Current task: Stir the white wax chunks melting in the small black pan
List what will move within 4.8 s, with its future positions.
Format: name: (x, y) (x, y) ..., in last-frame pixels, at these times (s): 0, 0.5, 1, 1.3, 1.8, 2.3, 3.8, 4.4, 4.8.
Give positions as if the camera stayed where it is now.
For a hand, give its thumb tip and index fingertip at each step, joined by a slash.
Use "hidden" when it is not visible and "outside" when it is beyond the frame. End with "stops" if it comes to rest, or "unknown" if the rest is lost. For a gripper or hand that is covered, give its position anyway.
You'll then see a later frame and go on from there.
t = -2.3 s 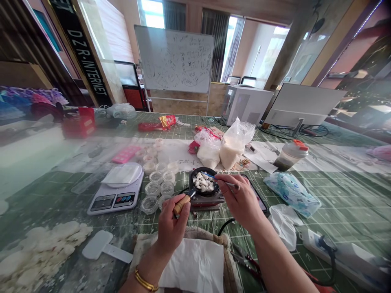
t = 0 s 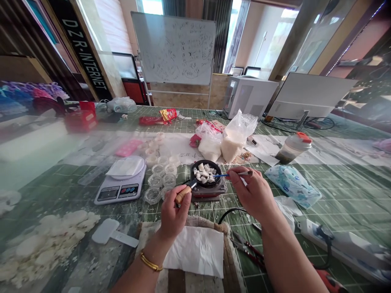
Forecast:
small blue-tipped stirring spatula: (232, 174) (232, 173) (222, 175) (223, 175) (221, 170) (219, 171) (211, 178) (223, 175) (231, 171)
right hand: (230, 172)/(226, 176) (229, 172)/(225, 174) (222, 175)/(218, 177) (223, 174)/(218, 176) (218, 170)/(213, 167) (221, 172)/(216, 170) (212, 179)/(206, 177) (224, 175)/(220, 177) (229, 171)/(226, 174)

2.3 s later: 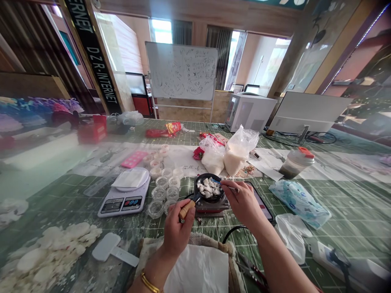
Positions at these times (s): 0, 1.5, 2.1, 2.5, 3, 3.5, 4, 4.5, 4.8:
small blue-tipped stirring spatula: (224, 186) (216, 193) (228, 190) (236, 187) (233, 191) (238, 192) (229, 192) stops
right hand: (226, 187)/(221, 184) (218, 194)/(212, 192) (229, 190)/(225, 193) (235, 186)/(231, 189) (233, 190)/(229, 193) (235, 189)/(230, 194) (230, 191)/(225, 195) stops

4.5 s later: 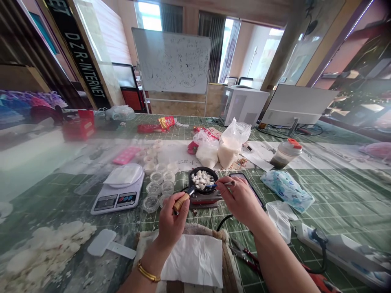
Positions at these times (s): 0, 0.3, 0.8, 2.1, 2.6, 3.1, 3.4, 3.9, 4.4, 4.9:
small blue-tipped stirring spatula: (220, 186) (220, 184) (219, 180) (226, 178) (224, 181) (229, 185) (225, 185) (212, 186) (220, 182) (224, 177)
right hand: (220, 185)/(217, 188) (220, 184)/(216, 187) (219, 180)/(214, 180) (224, 178)/(220, 177) (224, 181)/(220, 183) (227, 182)/(223, 184) (222, 184)/(217, 184) (211, 187)/(205, 186) (220, 183)/(215, 181) (221, 178)/(216, 176)

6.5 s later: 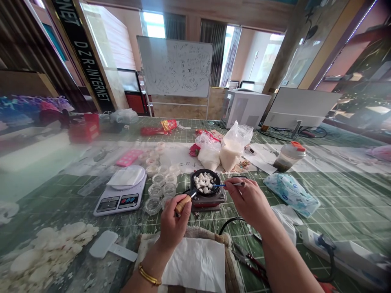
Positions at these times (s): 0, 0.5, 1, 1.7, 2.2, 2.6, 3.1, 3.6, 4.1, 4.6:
small blue-tipped stirring spatula: (229, 185) (229, 187) (225, 185) (229, 183) (223, 183) (224, 180) (218, 182) (216, 183) (227, 181) (225, 183)
right hand: (228, 183)/(224, 187) (227, 185)/(222, 188) (225, 184)/(221, 189) (226, 182)/(221, 182) (222, 183)/(217, 183) (221, 179)/(217, 177) (217, 182)/(213, 180) (217, 184)/(211, 181) (226, 180)/(223, 181) (226, 181)/(223, 183)

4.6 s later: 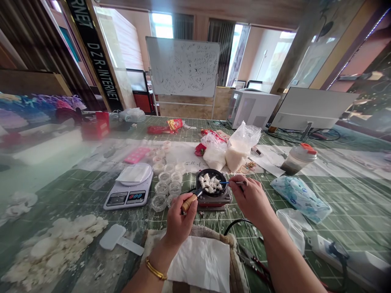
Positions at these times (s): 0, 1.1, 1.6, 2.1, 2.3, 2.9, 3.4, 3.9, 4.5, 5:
small blue-tipped stirring spatula: (232, 183) (230, 183) (233, 187) (233, 186) (236, 185) (235, 188) (236, 184) (233, 185) (233, 182) (218, 188)
right hand: (233, 182)/(230, 184) (231, 183)/(225, 183) (232, 185)/(227, 187) (234, 185)/(231, 188) (236, 183)/(234, 187) (234, 185)/(230, 190) (235, 183)/(232, 185) (235, 183)/(232, 187) (233, 182)/(228, 183) (219, 190)/(212, 186)

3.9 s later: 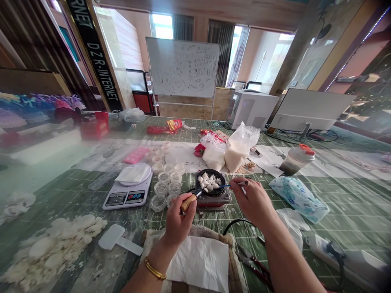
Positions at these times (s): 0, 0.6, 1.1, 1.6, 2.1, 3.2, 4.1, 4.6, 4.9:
small blue-tipped stirring spatula: (232, 186) (232, 182) (217, 189) (224, 187) (228, 186) (231, 184) (229, 185) (227, 188) (231, 187)
right hand: (234, 184)/(231, 187) (232, 183)/(227, 183) (218, 190)/(211, 186) (224, 188)/(218, 187) (228, 186)/(223, 185) (231, 185)/(227, 186) (231, 185)/(226, 187) (229, 187)/(224, 190) (231, 186)/(228, 190)

